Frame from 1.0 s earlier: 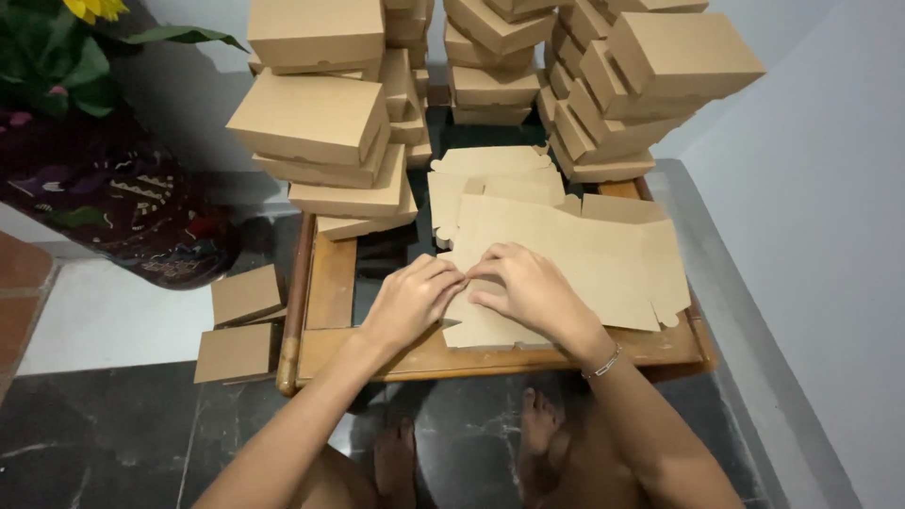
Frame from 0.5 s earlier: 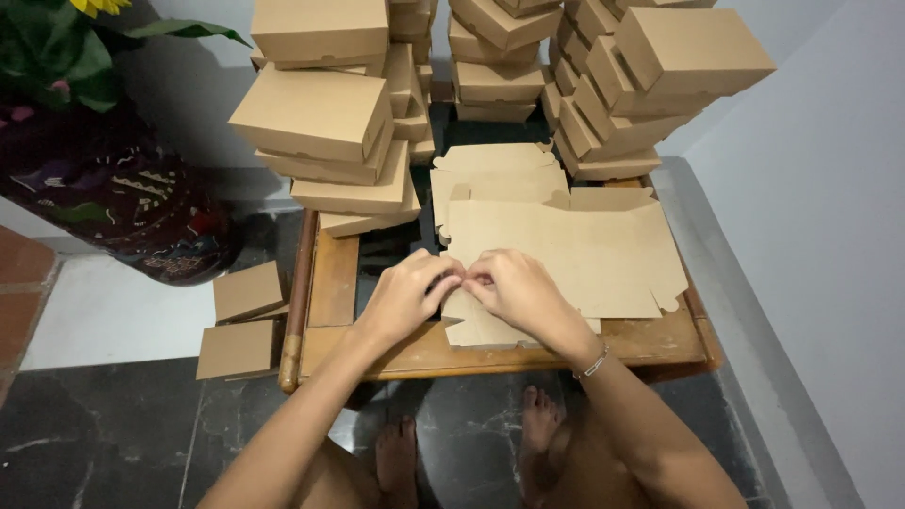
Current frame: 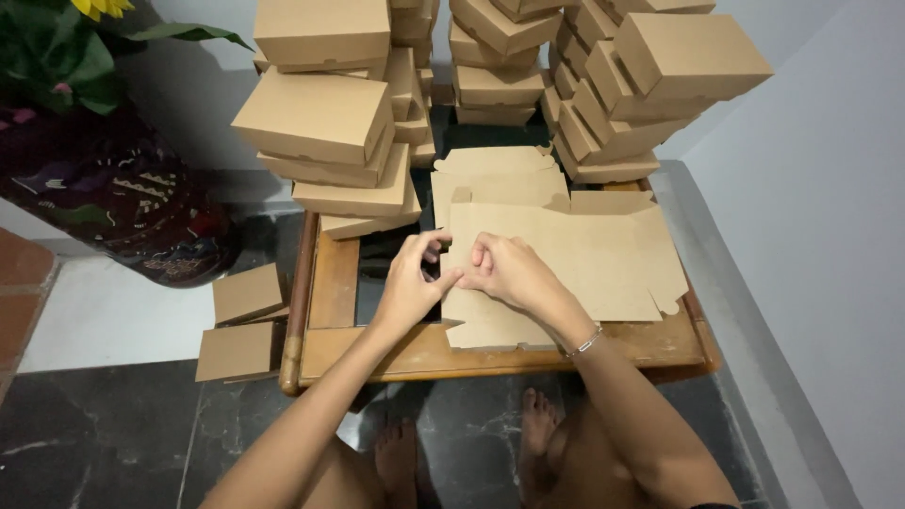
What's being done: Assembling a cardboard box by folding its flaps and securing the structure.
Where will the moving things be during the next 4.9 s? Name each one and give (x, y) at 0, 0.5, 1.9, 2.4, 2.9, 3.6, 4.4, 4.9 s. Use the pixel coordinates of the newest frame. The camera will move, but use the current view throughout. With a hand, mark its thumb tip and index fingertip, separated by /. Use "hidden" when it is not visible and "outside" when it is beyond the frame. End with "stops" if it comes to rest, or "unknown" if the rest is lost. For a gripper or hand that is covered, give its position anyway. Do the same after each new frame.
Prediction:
left hand: (457, 275)/(448, 241) (454, 263)/(434, 222) (483, 290)/(485, 288) (482, 274)/(501, 265) (494, 310)/(487, 296) (486, 283)/(483, 292) (489, 281)/(495, 269) (485, 255)/(492, 258)
right hand: (465, 290)/(479, 270) (453, 286)/(476, 266) (521, 342)/(524, 290) (518, 320)/(515, 291) (517, 310)/(517, 307) (526, 287)/(523, 293) (534, 302)/(538, 263) (486, 298)/(498, 254)

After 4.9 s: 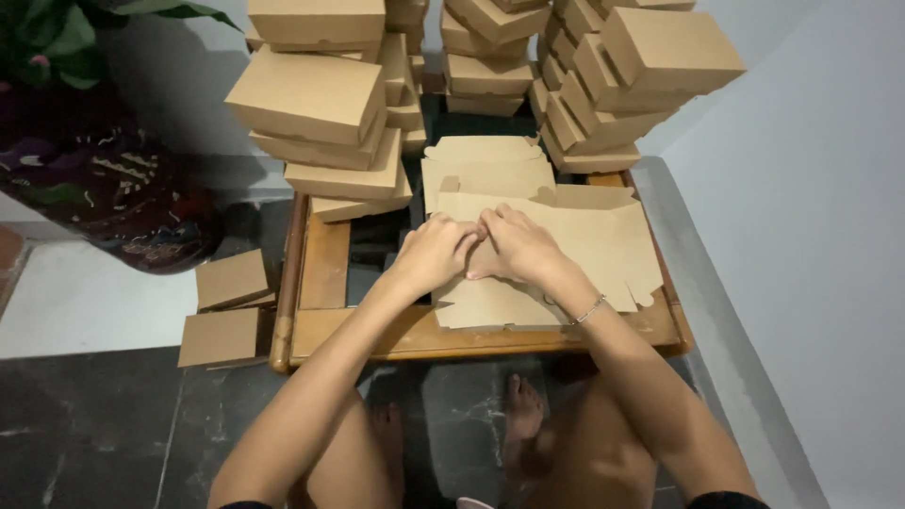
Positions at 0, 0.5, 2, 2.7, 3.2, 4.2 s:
flat brown cardboard box blank: (542, 242) (539, 241) (523, 244) (522, 247) (522, 246) (518, 238)
left hand: (474, 237)/(481, 240) (470, 248)/(472, 241) (491, 294)/(489, 272) (511, 280)/(505, 284) (512, 272)/(519, 253) (516, 247)/(507, 249)
right hand: (474, 280)/(486, 237) (469, 279)/(484, 236) (528, 302)/(522, 283) (533, 289)/(530, 285) (529, 285)/(535, 277) (506, 281)/(525, 252)

